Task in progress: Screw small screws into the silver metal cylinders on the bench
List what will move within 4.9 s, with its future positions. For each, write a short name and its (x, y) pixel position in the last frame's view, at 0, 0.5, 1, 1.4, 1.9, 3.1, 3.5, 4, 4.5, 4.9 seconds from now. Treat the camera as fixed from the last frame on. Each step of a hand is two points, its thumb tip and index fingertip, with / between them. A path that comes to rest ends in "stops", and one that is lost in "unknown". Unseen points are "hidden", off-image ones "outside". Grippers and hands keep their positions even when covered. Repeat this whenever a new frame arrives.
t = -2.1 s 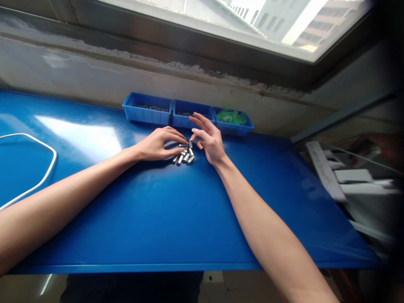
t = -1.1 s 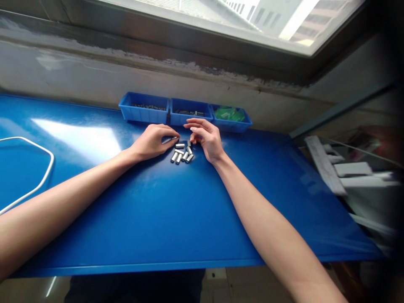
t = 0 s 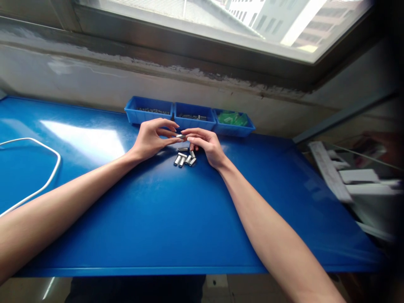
silver metal cylinder: (181, 136) (192, 117) (196, 117) hidden hidden hidden hidden hidden hidden hidden
silver metal cylinder: (183, 150) (183, 150) (183, 150) (172, 140) (174, 134) hidden hidden hidden hidden hidden
silver metal cylinder: (177, 161) (177, 161) (177, 161) (177, 161) (177, 161) (177, 161) (177, 161) (175, 151) (175, 138) (174, 138)
left hand: (183, 142)/(178, 129) (186, 139)/(183, 138) (186, 156)/(191, 154) (180, 143)/(181, 144) (180, 133)/(177, 123) (184, 152)/(185, 149) (185, 156)/(186, 151) (184, 157)/(183, 151) (179, 139)/(185, 134) (181, 142)/(182, 130)
right hand: (188, 139)/(182, 134) (198, 131)/(194, 116) (199, 130)/(197, 112) (198, 131)/(194, 121) (197, 132)/(192, 124) (199, 131)/(196, 114) (199, 130)/(195, 116) (200, 130)/(195, 118) (200, 131)/(195, 119) (192, 136)/(188, 126)

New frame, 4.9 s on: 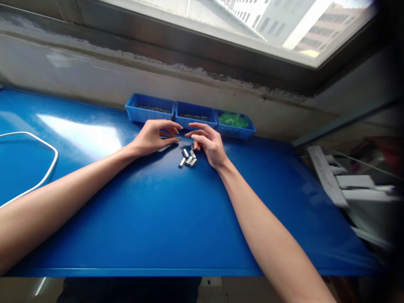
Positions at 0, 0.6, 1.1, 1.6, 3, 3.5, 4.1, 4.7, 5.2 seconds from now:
silver metal cylinder: (175, 137) (182, 135) (196, 115) hidden hidden hidden hidden hidden hidden
silver metal cylinder: (192, 147) (192, 147) (192, 147) (192, 147) (180, 139) (182, 133) (200, 114) hidden hidden
silver metal cylinder: (186, 153) (186, 153) (186, 153) (186, 153) (186, 153) (186, 153) (186, 153) (180, 146) (176, 141)
silver metal cylinder: (193, 154) (193, 154) (193, 154) (193, 152) (184, 144) stops
silver metal cylinder: (182, 162) (182, 162) (182, 162) (182, 162) (182, 162) (182, 162) (182, 162) (179, 154) (177, 148)
silver metal cylinder: (193, 162) (193, 162) (193, 162) (193, 162) (193, 162) (193, 162) (193, 162) (190, 155) (192, 152)
left hand: (182, 141)/(183, 129) (187, 140)/(184, 131) (188, 153)/(193, 149) (188, 158)/(196, 156) (185, 141)/(187, 141) (185, 131)/(180, 127) (190, 159)/(194, 140) (189, 159)/(197, 152) (184, 150)/(182, 140)
right hand: (193, 136)/(189, 125) (188, 140)/(182, 133) (201, 131)/(198, 113) (200, 131)/(197, 116) (204, 128)/(200, 124) (191, 137)/(186, 128) (202, 134)/(201, 113) (205, 133)/(203, 116) (204, 133)/(202, 118)

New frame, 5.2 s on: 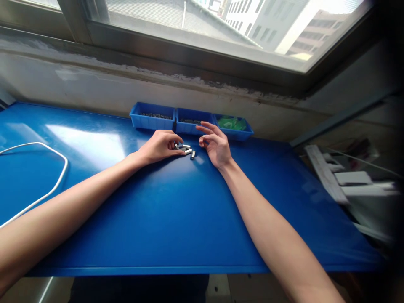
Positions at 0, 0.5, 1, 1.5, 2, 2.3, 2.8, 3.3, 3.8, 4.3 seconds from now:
silver metal cylinder: (179, 146) (178, 145) (177, 145) (179, 142) (179, 137) (184, 136) (200, 119) hidden hidden hidden
silver metal cylinder: (186, 146) (186, 146) (186, 146) (186, 146) (186, 146) (186, 146) (186, 146) (180, 142) (176, 137) (179, 139)
left hand: (186, 153)/(184, 144) (186, 149)/(181, 146) (174, 143)/(180, 142) (182, 142)/(178, 142) (183, 135)/(179, 135) (189, 140)/(182, 132) (189, 145)/(191, 143) (184, 144)/(185, 146) (183, 140)/(183, 136) (186, 142)/(183, 136)
right hand: (205, 137)/(202, 123) (205, 136)/(202, 125) (204, 137)/(200, 126) (203, 137)/(199, 127) (199, 137)/(194, 130) (194, 141)/(187, 133) (203, 135)/(201, 119) (203, 135)/(201, 122) (200, 138)/(198, 129) (200, 136)/(195, 129)

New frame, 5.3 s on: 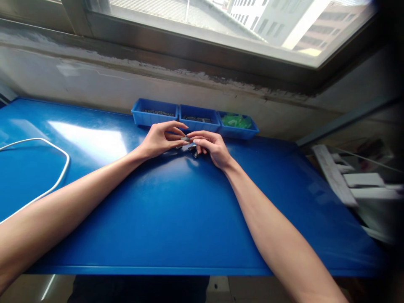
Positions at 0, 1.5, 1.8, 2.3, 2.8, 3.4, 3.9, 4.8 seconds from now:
silver metal cylinder: hidden (180, 133) (184, 136) (191, 133) (195, 145) (191, 142) (181, 137) (200, 120)
left hand: (190, 144)/(188, 129) (186, 130)/(184, 126) (188, 138)/(184, 123) (190, 139)/(187, 133) (187, 145)/(191, 140) (191, 148)/(195, 145) (182, 138)/(181, 135) (192, 141)/(189, 137)
right hand: (195, 140)/(188, 136) (200, 138)/(195, 130) (195, 145)/(187, 130) (203, 136)/(198, 129) (209, 134)/(204, 128) (203, 138)/(197, 135) (201, 139)/(196, 134) (205, 133)/(201, 118)

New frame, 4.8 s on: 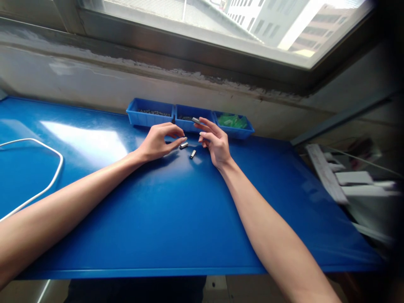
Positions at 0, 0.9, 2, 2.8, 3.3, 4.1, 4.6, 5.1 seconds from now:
silver metal cylinder: (184, 146) (179, 140) (183, 136) hidden hidden hidden hidden hidden
silver metal cylinder: (193, 154) (193, 154) (193, 154) (193, 153) (184, 146) (181, 136) (184, 138) (202, 115)
left hand: (188, 141)/(186, 137) (185, 142)/(188, 132) (188, 142)/(182, 133) (189, 160)/(199, 156) (185, 150)/(191, 146) (188, 140)/(185, 128) (189, 144)/(185, 127) (184, 139)/(183, 139)
right hand: (201, 133)/(197, 118) (202, 134)/(198, 124) (192, 143)/(184, 134) (202, 134)/(199, 116) (203, 133)/(199, 121) (197, 138)/(192, 129) (193, 143)/(185, 135) (205, 133)/(203, 112)

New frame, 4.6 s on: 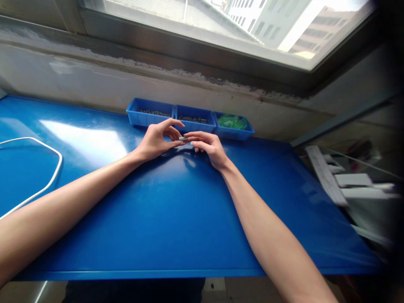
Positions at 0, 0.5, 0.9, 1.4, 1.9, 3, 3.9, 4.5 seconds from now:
silver metal cylinder: (184, 139) (202, 116) (202, 114) hidden hidden hidden hidden hidden
left hand: (188, 144)/(185, 127) (184, 139)/(183, 139) (182, 139)/(182, 140) (180, 139)/(182, 139) (179, 139)/(178, 141) (178, 142)/(177, 145) stops
right hand: (193, 143)/(185, 135) (205, 134)/(203, 113) (204, 134)/(203, 112) (198, 133)/(195, 127) (189, 135)/(192, 142) (189, 135)/(196, 146) (190, 134)/(196, 145) (194, 134)/(195, 143)

